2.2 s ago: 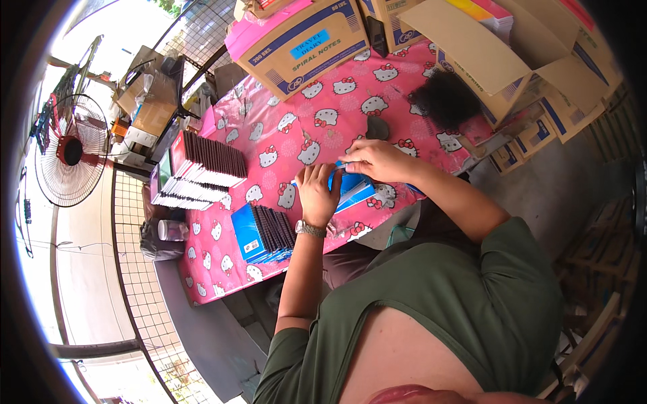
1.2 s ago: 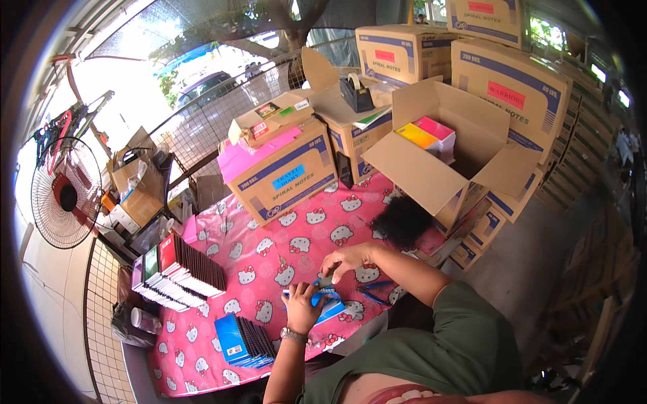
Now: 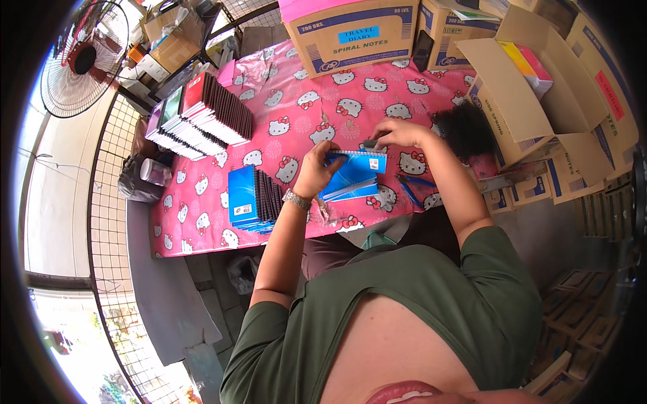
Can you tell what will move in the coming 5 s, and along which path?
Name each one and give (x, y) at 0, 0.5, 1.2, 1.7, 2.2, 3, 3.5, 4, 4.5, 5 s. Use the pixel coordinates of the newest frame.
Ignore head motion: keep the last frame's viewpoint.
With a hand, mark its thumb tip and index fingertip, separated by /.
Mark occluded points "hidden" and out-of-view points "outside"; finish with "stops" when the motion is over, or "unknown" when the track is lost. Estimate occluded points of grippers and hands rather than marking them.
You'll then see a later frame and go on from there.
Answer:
blue spiral notebook: (356, 164) (353, 147) (294, 153) (242, 194) stops
blue spiral notebook: (352, 184) (352, 184) (352, 184) (352, 184) (351, 166) (362, 179) (358, 191) (358, 186) (346, 170) (347, 174)
dark green pad: (371, 143) (402, 140) stops
blue-handled pliers: (410, 186) (401, 184) (379, 170) (410, 184) stops
black spiral coil: hidden hidden hidden hidden hidden hidden hidden hidden (455, 85) (407, 134)
left hand: (342, 161)/(338, 151) (334, 154)/(332, 149) (275, 172)/(270, 164) (224, 206)/(218, 199) (358, 177)/(358, 167) (361, 187)/(359, 166) (361, 196)/(363, 182) (363, 190)/(360, 176) (366, 203)/(361, 187) (358, 197)/(359, 185)
right hand: (377, 150)/(372, 141) (398, 191)/(402, 172) (375, 177)/(373, 159) (414, 158)/(420, 150) (431, 154)/(440, 141) (443, 154)/(440, 146) (444, 145)/(447, 148) (438, 130)/(439, 130) (453, 78)/(441, 74) (397, 138)/(386, 134)

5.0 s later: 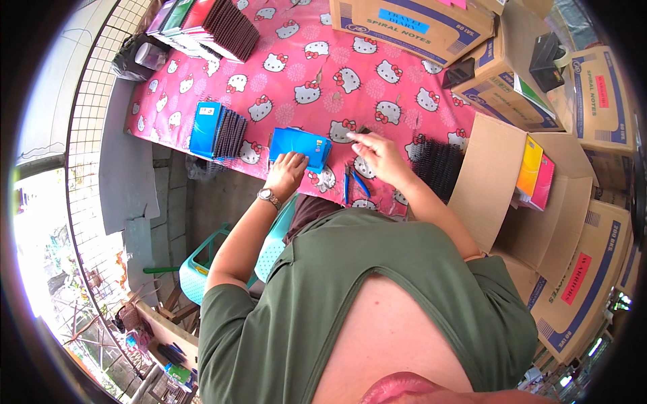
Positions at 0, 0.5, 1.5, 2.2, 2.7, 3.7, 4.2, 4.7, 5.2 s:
dark green pad: (363, 131) (363, 131) (363, 131) (362, 137) (325, 150) (309, 139) (303, 143) (306, 136) (303, 142)
black spiral coil: (366, 147) (335, 146) (311, 143) hidden hidden (307, 147) stops
left hand: (302, 167)/(307, 157) (299, 153)/(303, 144) (312, 149)/(312, 144) (316, 162)/(318, 152) (308, 164)/(308, 149) (292, 150)/(293, 140) (299, 148)/(299, 139) stops
right hand: (354, 147)/(349, 136) (331, 150)/(326, 139) (321, 153)/(325, 141) (352, 141)/(373, 139) (344, 158)/(321, 150) (323, 146)/(311, 139) (325, 148)/(311, 144) (321, 142)/(315, 135) (319, 139)/(311, 137)

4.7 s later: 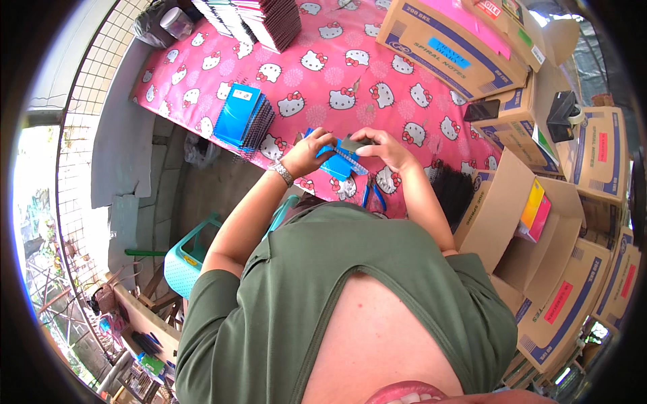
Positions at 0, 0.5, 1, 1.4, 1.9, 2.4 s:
dark green pad: (353, 144) (352, 151) (350, 145) (392, 147) (388, 153) (388, 153)
blue-handled pliers: (372, 192) (372, 192) (372, 192) (372, 192) (376, 181) (333, 163)
black spiral coil: (342, 156) (341, 155) (341, 155) (348, 142) stops
right hand: (359, 152)/(350, 143) (359, 149)/(348, 145) (354, 155)/(347, 145) (379, 161)/(405, 146) (369, 190)/(378, 179) (330, 173)/(339, 153)

